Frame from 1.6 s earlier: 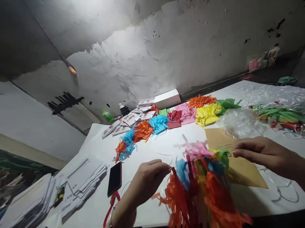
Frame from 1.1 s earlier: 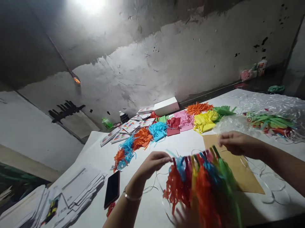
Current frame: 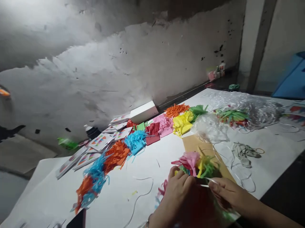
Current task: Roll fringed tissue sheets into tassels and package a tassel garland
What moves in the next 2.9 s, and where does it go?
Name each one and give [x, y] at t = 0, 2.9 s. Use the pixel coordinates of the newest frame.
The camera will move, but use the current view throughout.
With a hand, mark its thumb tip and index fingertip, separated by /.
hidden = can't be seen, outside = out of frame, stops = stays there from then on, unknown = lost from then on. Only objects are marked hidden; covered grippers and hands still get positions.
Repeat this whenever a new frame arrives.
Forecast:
multicolored tassel bundle: [193, 174] [162, 184]
left hand: [197, 182]/[197, 184] [160, 164]/[157, 156]
right hand: [205, 181]/[216, 199] [204, 174]/[206, 178]

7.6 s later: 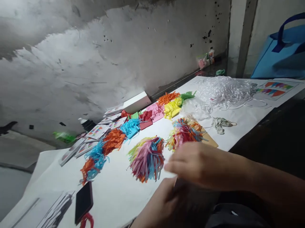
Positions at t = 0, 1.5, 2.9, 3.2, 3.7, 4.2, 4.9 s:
tassel bunting cardboard package: hidden [189, 172] [177, 177] [150, 186] [173, 178] [180, 189] [186, 172]
right hand: [182, 173]/[179, 178] [215, 169]/[207, 165] unknown

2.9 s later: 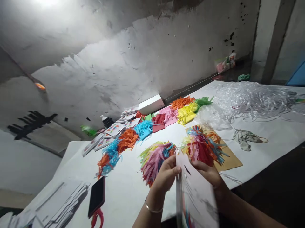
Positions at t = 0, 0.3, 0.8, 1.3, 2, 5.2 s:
tassel bunting cardboard package: [195, 196] [167, 202] [191, 197] [199, 213] [206, 192] [193, 192]

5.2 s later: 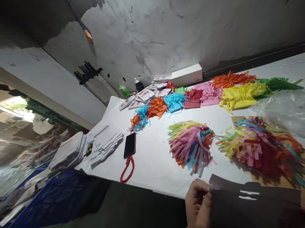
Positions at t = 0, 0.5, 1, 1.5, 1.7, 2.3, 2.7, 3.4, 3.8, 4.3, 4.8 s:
tassel bunting cardboard package: [255, 206] [252, 212] [249, 213] [252, 209] [266, 223] [259, 222] [255, 217] [252, 216] [248, 214] [251, 218] [251, 219]
left hand: [209, 193]/[207, 189] [207, 195]/[208, 198] [207, 185]/[212, 189] [221, 186]/[228, 186] [227, 204]/[238, 205] [229, 191]/[243, 178] [236, 191]/[234, 161] [244, 188]/[236, 154] [230, 179]/[237, 153] [239, 180]/[241, 156] [237, 178]/[238, 155]

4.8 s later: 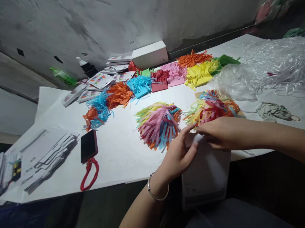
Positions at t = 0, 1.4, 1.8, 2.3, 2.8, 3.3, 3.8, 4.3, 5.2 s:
left hand: [196, 144]/[196, 124] [195, 145]/[195, 123] [196, 147]/[197, 124] [201, 145]/[199, 126] [201, 148]/[199, 128] [198, 146]/[196, 128] [198, 145]/[198, 128] [196, 143]/[195, 127] [181, 140]/[188, 142]
right hand: [209, 142]/[203, 140] [210, 138]/[203, 137] [209, 140]/[204, 139] [208, 143]/[204, 142] [209, 143]/[212, 143] [210, 142]/[212, 143] [210, 143]/[216, 144] [207, 140]/[207, 140] [213, 145]/[229, 154]

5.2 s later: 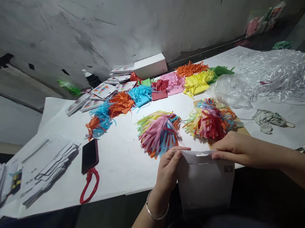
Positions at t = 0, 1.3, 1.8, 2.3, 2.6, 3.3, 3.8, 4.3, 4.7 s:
multicolored tassel bundle: [210, 120] [210, 120] [212, 115] [208, 114] stops
tassel bunting cardboard package: [206, 182] hidden [225, 163] stops
glossy tan sticker sheet: [240, 130] [240, 130] [243, 128] [245, 133] [247, 135] [249, 138] [247, 130] [246, 137] [243, 131]
right hand: [210, 155]/[226, 163] [249, 143]/[236, 140] [253, 137]/[245, 135] unknown

